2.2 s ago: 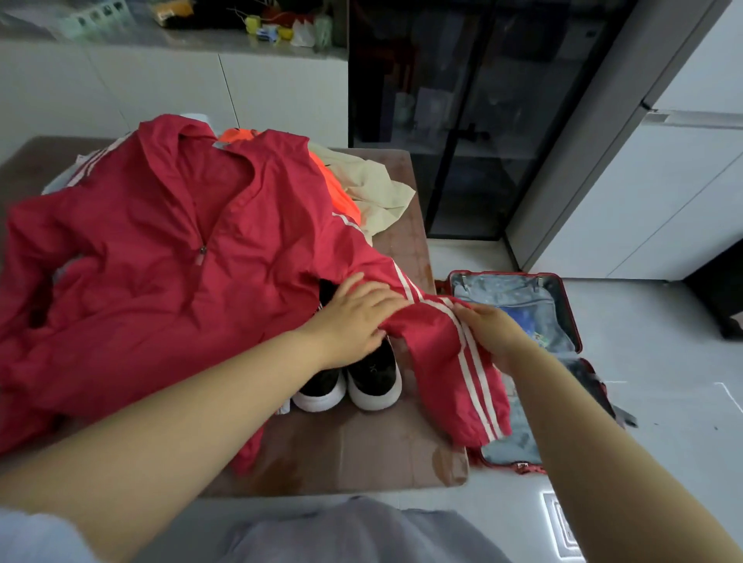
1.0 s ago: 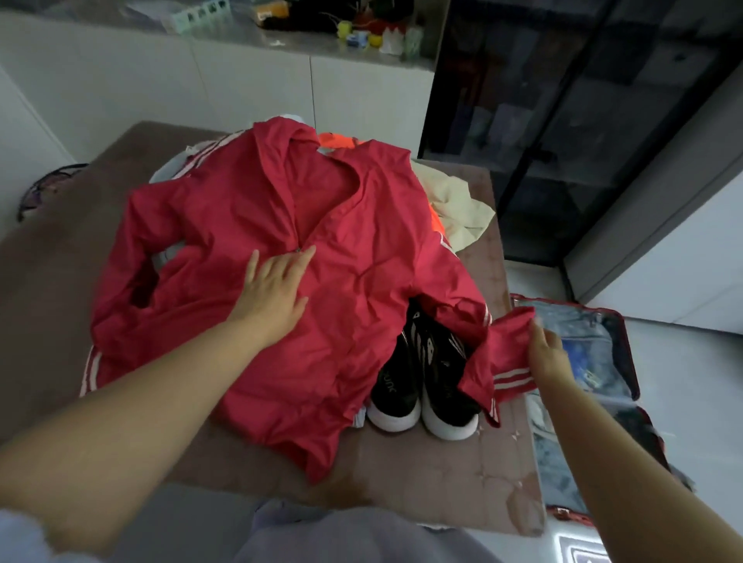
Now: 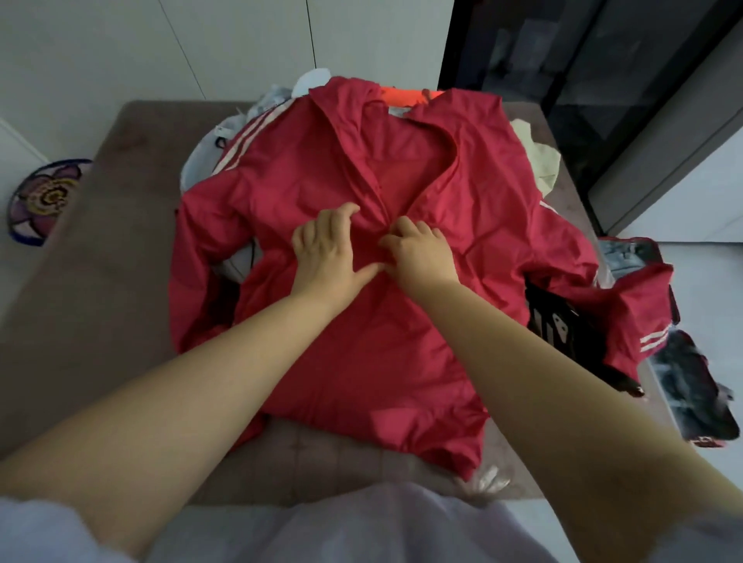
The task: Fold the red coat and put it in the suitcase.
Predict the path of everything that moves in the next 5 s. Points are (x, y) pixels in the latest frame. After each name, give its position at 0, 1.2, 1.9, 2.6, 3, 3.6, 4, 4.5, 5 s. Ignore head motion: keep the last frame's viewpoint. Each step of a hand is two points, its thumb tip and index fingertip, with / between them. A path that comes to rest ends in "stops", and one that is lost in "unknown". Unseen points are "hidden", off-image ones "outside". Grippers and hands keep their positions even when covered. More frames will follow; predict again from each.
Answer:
red hooded jacket with white stripes: (377, 273) (388, 276) (409, 275) (383, 303) (378, 315) (398, 242) (397, 257) (396, 267) (400, 264)
left hand: (380, 268)/(349, 211) (393, 300)/(386, 297) (410, 153)/(397, 162) (376, 95)/(365, 110) (383, 191)/(386, 183) (357, 14)/outside (393, 162)/(391, 116) (264, 232)/(237, 196) (178, 345)/(170, 345)
right hand: (378, 263)/(380, 240) (417, 82)/(414, 85) (418, 100)/(419, 105) (441, 162)/(458, 195) (433, 216)/(459, 223) outside (446, 233)/(443, 194) (450, 263)/(474, 216) (358, 363)/(377, 311)

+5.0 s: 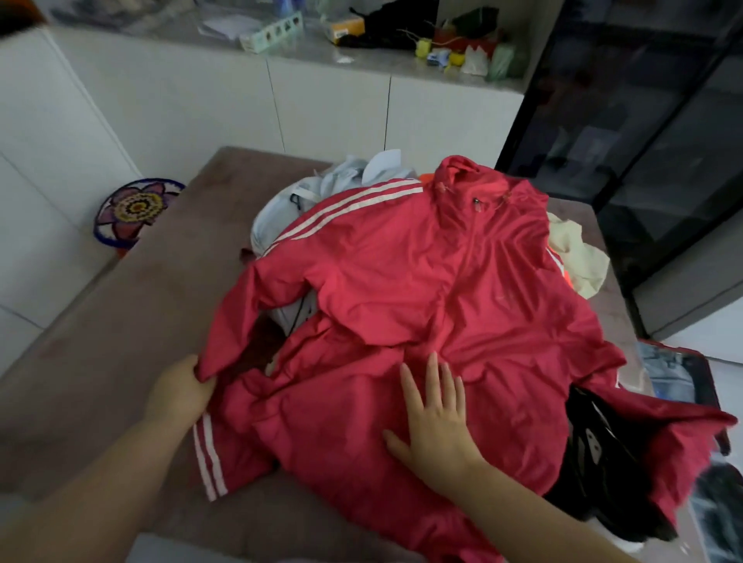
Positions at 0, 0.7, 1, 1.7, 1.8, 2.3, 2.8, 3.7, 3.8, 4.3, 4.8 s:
red hooded jacket with white stripes: (435, 342) (417, 366) (408, 391) (423, 364) (420, 365) (420, 358) (417, 339) (402, 333) (397, 330) (408, 329) (461, 343)
left hand: (214, 376)/(206, 374) (138, 292)/(132, 212) (322, 312)/(379, 248) (288, 285)/(299, 271) (291, 263)/(298, 235) (340, 233)/(337, 218) (324, 204)/(314, 202) (377, 280)/(383, 237) (389, 281)/(392, 239) (571, 383)/(610, 332) outside
right hand: (379, 438)/(405, 385) (306, 526)/(280, 468) (374, 293)/(399, 260) (373, 417)/(361, 396) (432, 400)/(404, 386) (515, 419)/(529, 376) (574, 330)/(590, 312) (499, 343)/(515, 306) (546, 362)/(573, 322) (719, 471)/(708, 438) outside

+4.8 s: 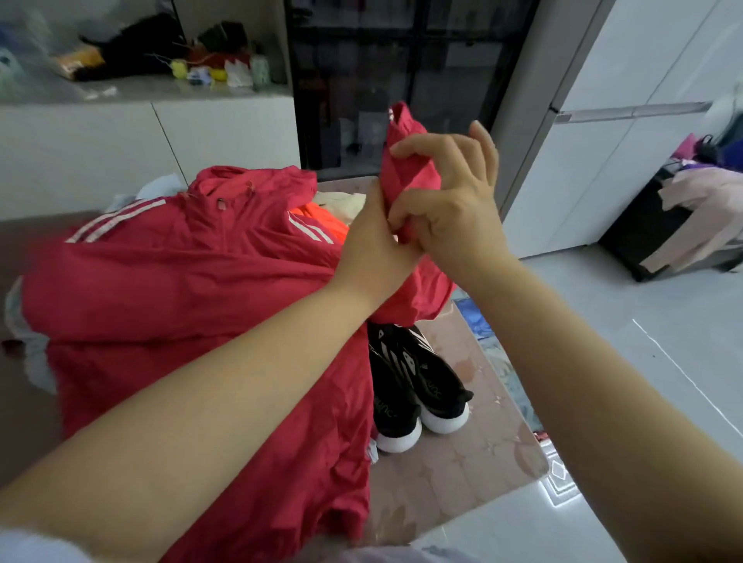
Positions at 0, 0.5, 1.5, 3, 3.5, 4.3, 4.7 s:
red hooded jacket with white stripes: (221, 331) (218, 364) (228, 355) (220, 339) (228, 325) (233, 321) (227, 322)
left hand: (419, 230)/(406, 191) (96, 235)/(88, 217) (90, 292)/(52, 286) (156, 235)/(140, 203) (204, 182)/(199, 198) (207, 190)/(219, 163) (208, 158)/(219, 175)
right hand: (404, 196)/(391, 204) (374, 314)/(390, 262) (343, 269)/(373, 255) (276, 190)/(278, 172) (280, 205)/(261, 184) (317, 196)/(336, 210) (316, 208)/(314, 202)

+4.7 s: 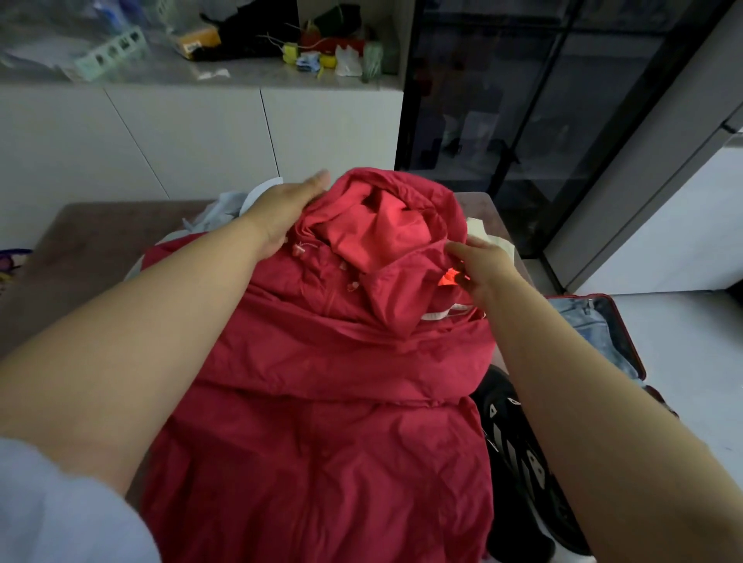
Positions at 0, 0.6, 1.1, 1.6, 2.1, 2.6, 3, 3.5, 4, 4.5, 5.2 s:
red hooded jacket with white stripes: (325, 377) (314, 432) (310, 442) (308, 430) (310, 453) (307, 454) (305, 498) (316, 519) (316, 509) (309, 549) (303, 553)
left hand: (333, 182)/(343, 204) (216, 339)/(247, 322) (323, 383)/(327, 304) (312, 340)/(311, 279) (260, 520)/(282, 460) outside/(103, 556) outside outside outside outside (5, 547)/outside
right hand: (441, 248)/(443, 243) (421, 416)/(394, 408) (335, 435)/(357, 330) (361, 408)/(406, 317) outside/(328, 499) outside outside outside outside outside (593, 555)/(581, 553)

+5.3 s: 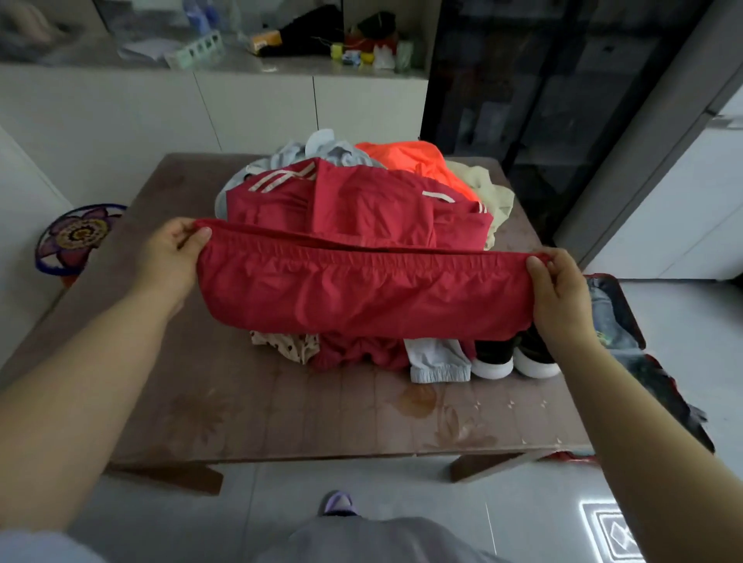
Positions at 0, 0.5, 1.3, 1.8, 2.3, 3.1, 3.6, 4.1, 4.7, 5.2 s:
red hooded jacket with white stripes: (362, 258) (368, 237) (364, 232) (363, 238) (352, 228) (348, 225) (332, 214) (312, 233) (388, 268) (431, 278)
left hand: (207, 229)/(209, 225) (255, 159)/(253, 166) (292, 157)/(286, 145) (340, 217)/(335, 199) (402, 224)/(398, 188) (456, 287)/(443, 237) (365, 186)/(380, 183) (290, 228)/(318, 239) (360, 263)/(388, 277) (377, 259)/(374, 263)
right hand: (531, 258)/(524, 264) (505, 182)/(503, 190) (454, 172)/(461, 169) (423, 218)/(436, 199) (451, 242)/(478, 223) (453, 225)/(471, 200) (453, 239)/(485, 171) (401, 205)/(393, 193) (462, 245)/(466, 241) (473, 242)/(481, 228)

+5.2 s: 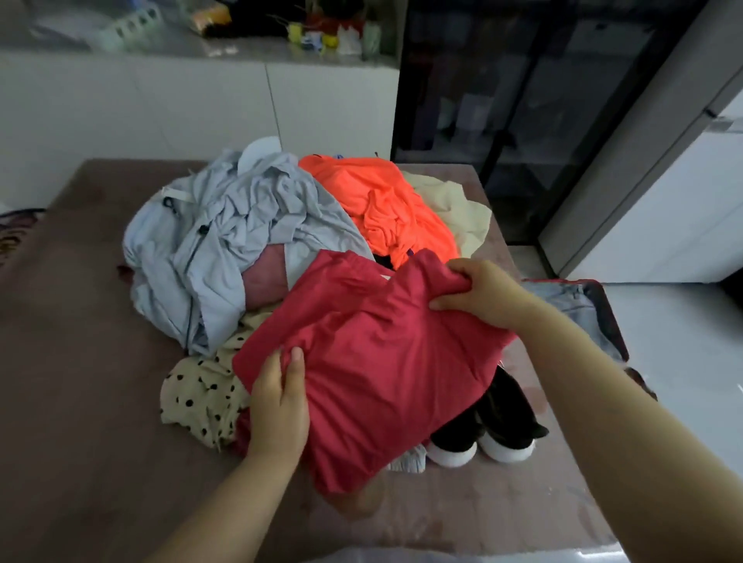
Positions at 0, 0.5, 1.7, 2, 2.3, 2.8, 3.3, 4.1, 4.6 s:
red hooded jacket with white stripes: (371, 360) (342, 352) (359, 350) (360, 351) (358, 351) (388, 342) (404, 322) (356, 343) (359, 337)
left hand: (297, 342)/(301, 337) (229, 354)/(214, 353) (321, 373)/(333, 329) (299, 380)/(326, 349) (283, 401)/(318, 361) (322, 396)/(369, 320) (379, 276)/(394, 261) (316, 285)/(310, 299) (352, 300)/(376, 283)
right hand: (427, 308)/(438, 289) (350, 276)/(370, 245) (362, 380)/(364, 351) (341, 461)/(310, 410) (347, 456)/(320, 407) (427, 377)/(427, 366) (455, 327)/(450, 350) (416, 328)/(416, 345) (436, 333)/(433, 316)

